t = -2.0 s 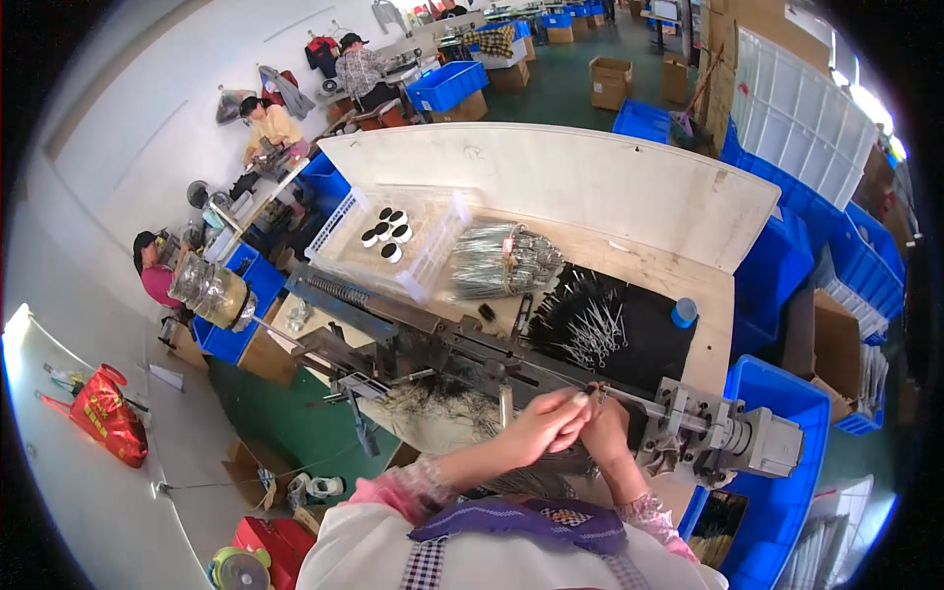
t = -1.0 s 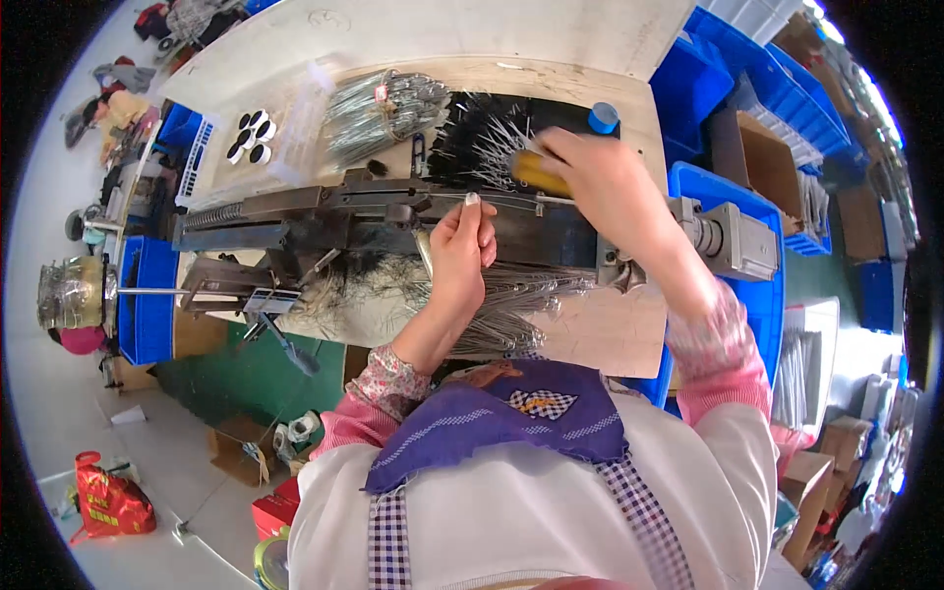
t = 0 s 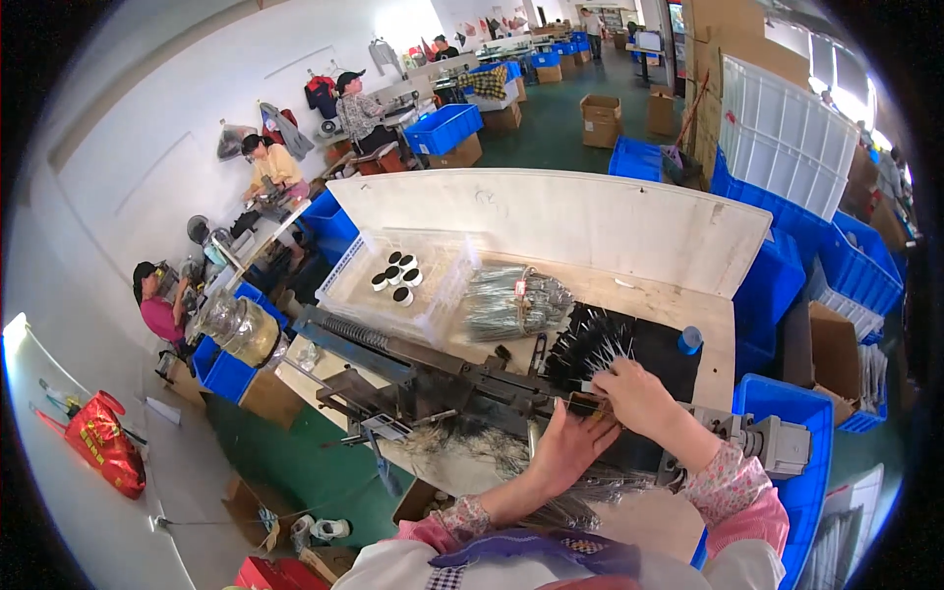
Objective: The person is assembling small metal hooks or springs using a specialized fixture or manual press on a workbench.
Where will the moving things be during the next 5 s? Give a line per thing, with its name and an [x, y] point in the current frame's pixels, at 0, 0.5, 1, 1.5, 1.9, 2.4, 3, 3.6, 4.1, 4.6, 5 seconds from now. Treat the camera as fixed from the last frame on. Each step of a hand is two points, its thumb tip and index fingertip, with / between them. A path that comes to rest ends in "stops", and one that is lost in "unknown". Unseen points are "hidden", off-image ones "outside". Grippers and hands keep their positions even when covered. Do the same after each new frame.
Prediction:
yellow bristle holder: [584, 403] [584, 400] hidden hidden hidden [567, 404] [568, 404] [568, 406] [564, 391] [590, 411] [609, 427]
small flat metal plate: hidden hidden hidden [580, 397] [578, 399] [569, 391] [569, 395] [571, 400] [577, 375] [612, 461] [631, 515]
left hand: [558, 395]/[606, 397] [538, 399]/[595, 401] [539, 400]/[596, 400] [537, 394]/[596, 397] [525, 399]/[583, 405] [521, 397]/[578, 397] [521, 399]/[576, 398] [518, 398]/[576, 398] [511, 393]/[562, 397] [530, 397]/[564, 412] [581, 432]/[601, 426]
right hand: [597, 399]/[595, 390] [590, 433]/[579, 423] [595, 416]/[583, 403] [591, 399]/[585, 392] [594, 404]/[586, 400] [586, 398]/[579, 391] [585, 404]/[579, 398] [590, 401]/[585, 397] [598, 395]/[594, 369] [595, 427]/[591, 394] [629, 525]/[635, 501]

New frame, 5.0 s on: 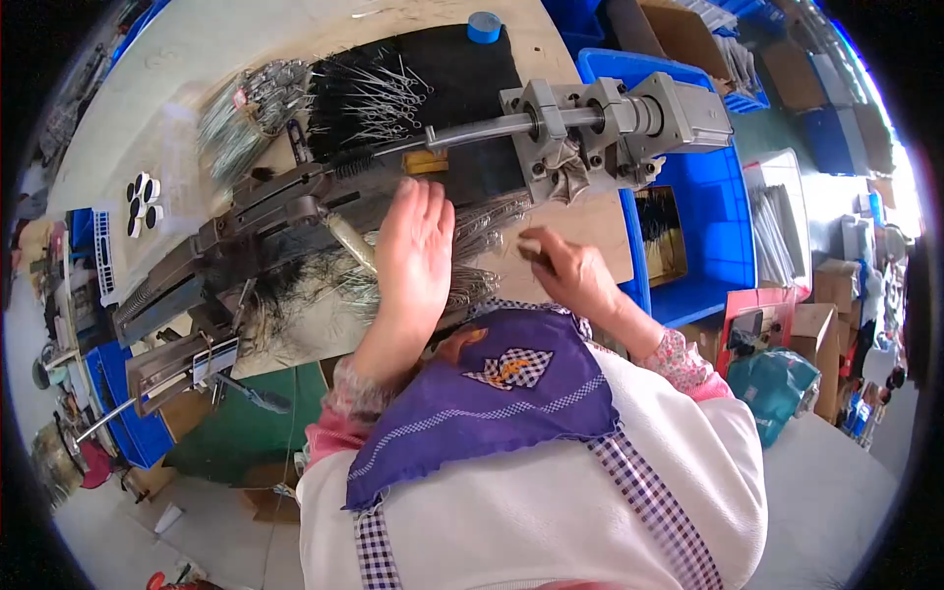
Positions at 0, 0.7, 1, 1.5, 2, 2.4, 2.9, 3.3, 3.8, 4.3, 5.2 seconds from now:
yellow bristle holder: [425, 162] [425, 162] [425, 162] [425, 162] [425, 162] [425, 162] [425, 162] [425, 162] hidden hidden [450, 160]
small flat metal plate: [531, 251] [556, 254] [532, 221] [464, 140] [390, 173] [399, 177] [393, 171] [387, 166] [380, 159] [335, 175] [446, 145]
pale metal clamp lever: [351, 242] [351, 242] [351, 242] [351, 242] [277, 261] [307, 260] [307, 260] [307, 260] [274, 273] [247, 284] [330, 259]
blue-gray feeder lever: [267, 400] [252, 424] [259, 422] stops
looped wire brush stem: [378, 153] [378, 153] [378, 153] [387, 153] [384, 158] [382, 162] [356, 113] hidden hidden hidden hidden
looped wire brush stem: hidden hidden hidden [333, 284] [359, 268] [381, 255] [409, 239] [395, 294] [358, 165] [329, 176] [405, 146]
tuft of black bristles: [352, 165] [352, 165] [352, 165] [358, 163] [368, 163] [374, 163] hidden hidden hidden hidden hidden
left hand: [393, 194]/[418, 169] [265, 423]/[234, 438] [421, 358]/[367, 250] [344, 292]/[350, 275] [256, 265]/[268, 275] [328, 405]/[327, 405] [406, 271]/[412, 276] [382, 313]/[390, 320] [335, 188]/[343, 176] [242, 252]/[251, 256] [246, 318]/[262, 309]
right hand: [536, 263]/[524, 233] [563, 260]/[564, 252] [562, 267]/[562, 254] [477, 151]/[448, 133] [417, 161]/[405, 150] [436, 163]/[422, 155] [393, 122]/[389, 118] [413, 119]/[430, 107] [382, 169]/[373, 151] [346, 175]/[347, 168] [448, 153]/[461, 137]

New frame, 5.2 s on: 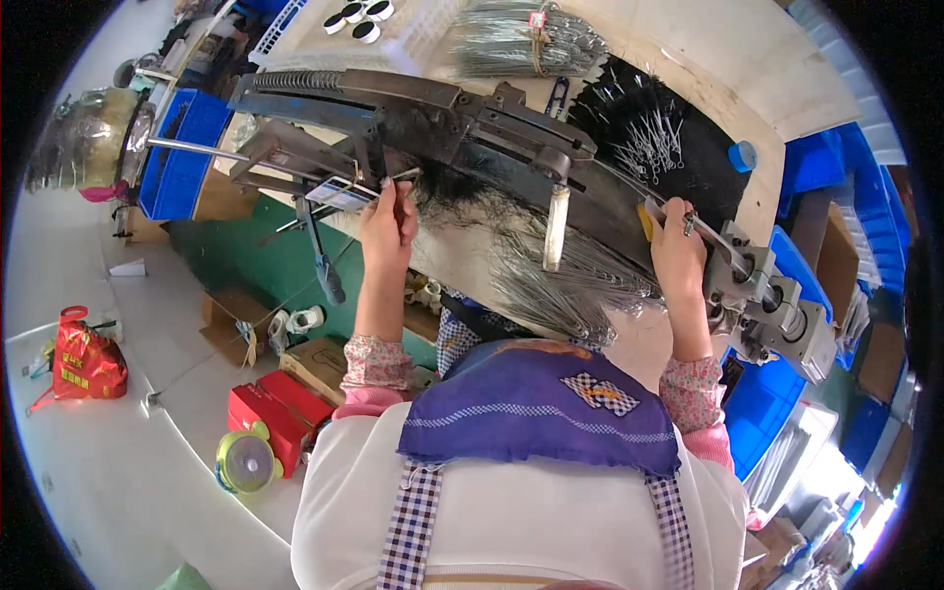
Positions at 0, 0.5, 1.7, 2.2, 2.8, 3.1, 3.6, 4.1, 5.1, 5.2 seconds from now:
yellow bristle holder: [646, 221] hidden [638, 191] [635, 192] [622, 169] [621, 176] [616, 160] [641, 214] [650, 231] [650, 231]
small flat metal plate: [655, 209] hidden hidden [636, 174] [628, 168] [618, 159] [633, 252] [637, 317] hidden hidden
blue-gray feeder lever: [327, 277] [327, 277] [327, 277] [327, 277] [327, 277] [327, 277] [327, 277] [327, 277] [332, 237] [364, 276]
looped wire brush stem: [627, 180] [625, 182] hidden hidden [651, 191] stops
tuft of black bristles: [398, 187] [675, 231] hidden hidden [625, 168] [627, 171] [630, 174] stops
left hand: [386, 181]/[406, 187] [673, 224]/[666, 251] [581, 163]/[661, 194] [564, 149]/[655, 177] [561, 137]/[636, 172] [540, 143]/[627, 170] [534, 137]/[606, 176] [616, 202]/[631, 208] [357, 246]/[314, 230] [418, 252]/[382, 215]
right hand: [652, 216]/[669, 214] [639, 249]/[651, 236] [680, 186]/[668, 162] [656, 180]/[651, 170] [655, 181]/[651, 174] [641, 178]/[642, 170] [640, 219]/[637, 162] [646, 324]/[648, 305] [559, 264]/[557, 252] [593, 281]/[587, 262]

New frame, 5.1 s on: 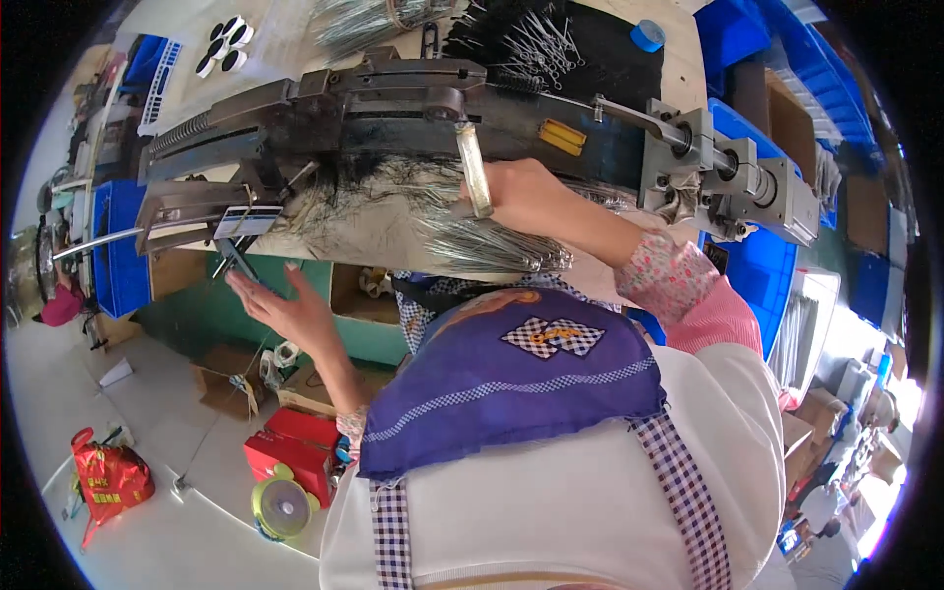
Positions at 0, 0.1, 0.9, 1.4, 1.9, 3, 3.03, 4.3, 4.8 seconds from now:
yellow bristle holder: [562, 137] [562, 137] [562, 137] [562, 137] [562, 137] hidden hidden hidden [508, 72]
small flat metal plate: hidden hidden [579, 119] [569, 103] [558, 87] [480, 87] [476, 89] hidden hidden
pale metal clamp lever: [474, 170] [474, 170] [474, 170] [474, 170] [474, 170] [382, 151] [420, 144] [458, 143] [458, 143]
blue-gray feeder lever: [243, 271] [265, 300] stops
looped wire brush stem: [538, 93] [538, 93] [539, 96] [522, 57] hidden hidden hidden hidden hidden
looped wire brush stem: hidden hidden [507, 152] [521, 111] [533, 78] [473, 80] [468, 82] [522, 97] [504, 85]
tuft of black bristles: [510, 87] [510, 87] [516, 89] [486, 50] hidden hidden hidden hidden hidden
tuft of black bristles: hidden hidden hidden hidden hidden hidden hidden [571, 124] [505, 82]
left hand: [281, 267]/[233, 271] [325, 250]/[275, 230] [512, 175]/[527, 195] [439, 237]/[448, 247] [511, 104]/[509, 104] [390, 125]/[429, 139] [444, 143]/[460, 151] [566, 115]/[573, 144] [506, 96]/[525, 116]
right hand: [483, 205]/[478, 194] [523, 209]/[509, 193] [602, 113]/[581, 93] [556, 68]/[552, 62] [561, 104]/[561, 83] [474, 96]/[473, 89] [469, 96]/[470, 90] [569, 188]/[578, 176] [537, 72]/[528, 64]

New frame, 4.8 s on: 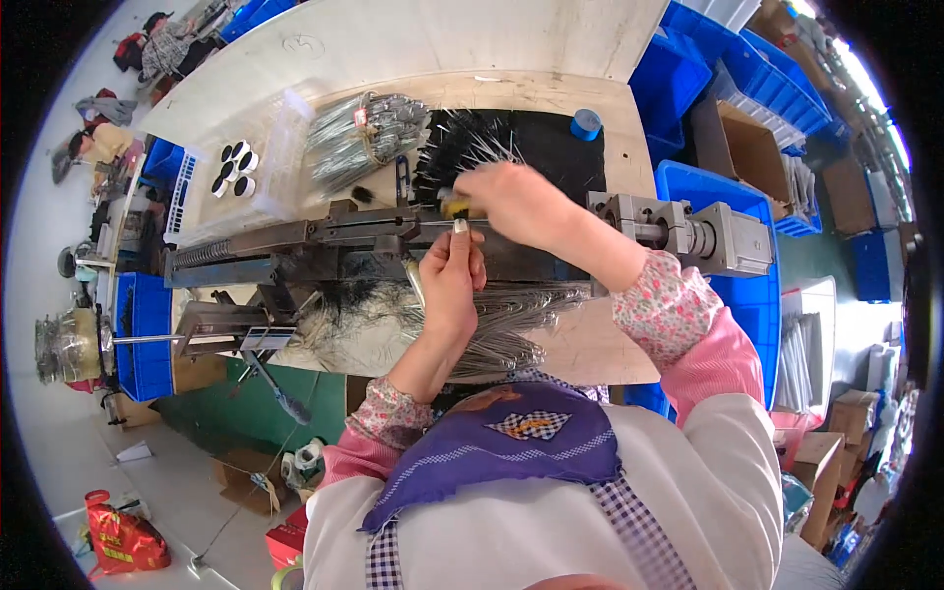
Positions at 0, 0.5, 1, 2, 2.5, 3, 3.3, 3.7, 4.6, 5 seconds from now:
yellow bristle holder: [460, 206] [473, 224] [471, 223] [457, 230] [446, 220] [455, 224] [445, 228] [469, 234] [516, 247] [516, 247]
small flat metal plate: hidden [484, 185] [475, 194] [455, 215] [433, 238] [450, 216] [444, 203] hidden hidden [561, 324]
blue-gray feeder lever: [292, 407] [292, 407] [292, 407] [292, 407] [292, 407] [292, 407] [292, 407] [292, 407] [263, 407] [261, 369]
tuft of black bristles: [460, 215] [465, 220] [471, 225] hidden hidden [451, 222] [442, 227] [447, 225] [457, 223] [457, 223]
left hand: [463, 228]/[481, 241] [450, 230]/[491, 234] [414, 235]/[498, 212] [389, 230]/[462, 215] [389, 235]/[461, 216] [384, 234]/[453, 216] [378, 244]/[442, 232] [389, 220]/[446, 213] [274, 402]/[233, 401] [306, 376]/[262, 365]
right hand: [482, 202]/[475, 196] [480, 212]/[471, 210] [504, 252]/[474, 226] [477, 208]/[473, 201] [476, 231]/[455, 225] [478, 212]/[473, 207] [485, 229]/[469, 198] [475, 248]/[464, 215] [488, 324]/[497, 316] [540, 322]/[549, 316]

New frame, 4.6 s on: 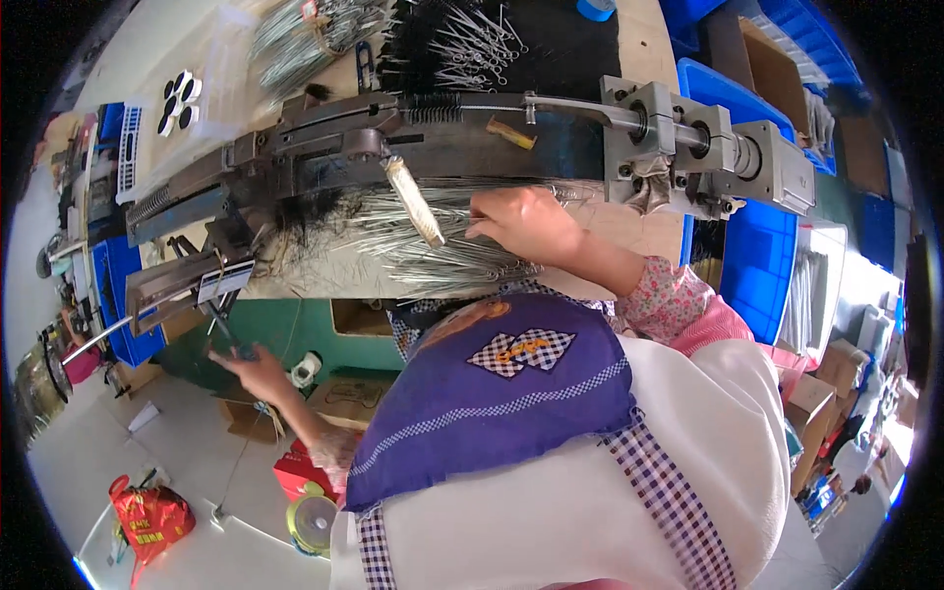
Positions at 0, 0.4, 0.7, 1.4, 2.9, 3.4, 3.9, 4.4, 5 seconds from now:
yellow bristle holder: [510, 134] [510, 134] [510, 134] hidden hidden hidden hidden hidden [554, 279]
small flat metal plate: hidden [566, 230] [611, 205] [477, 135] [411, 105] [418, 118] [512, 142] hidden hidden
pale metal clamp lever: [413, 201] [413, 201] [413, 201] [400, 181] [269, 224] [381, 188] [373, 205] stops
blue-gray feeder lever: [239, 350] [224, 316] [266, 344] stops
looped wire brush stem: [465, 108] [465, 108] [465, 108] [441, 122] hidden hidden hidden hidden hidden
looped wire brush stem: hidden hidden hidden [426, 170] [405, 105] [415, 111] [490, 93] [451, 107] [455, 94]
tuft of black bristles: hidden hidden hidden hidden hidden hidden [284, 240] [523, 124] [477, 103]
left hand: [250, 340]/[208, 351] [274, 309]/[224, 310] [460, 269]/[385, 152] [412, 204]/[434, 214] [287, 175]/[321, 196] [428, 190]/[422, 181] [267, 231]/[290, 226] [511, 118]/[522, 153] [476, 101]/[490, 121]
right hand: [476, 226]/[486, 216] [540, 226]/[551, 218] [570, 202]/[590, 192] [512, 134]/[484, 110] [403, 120]/[404, 106] [439, 126]/[421, 116] [520, 150]/[519, 125] [523, 170]/[514, 153] [552, 261]/[565, 235]

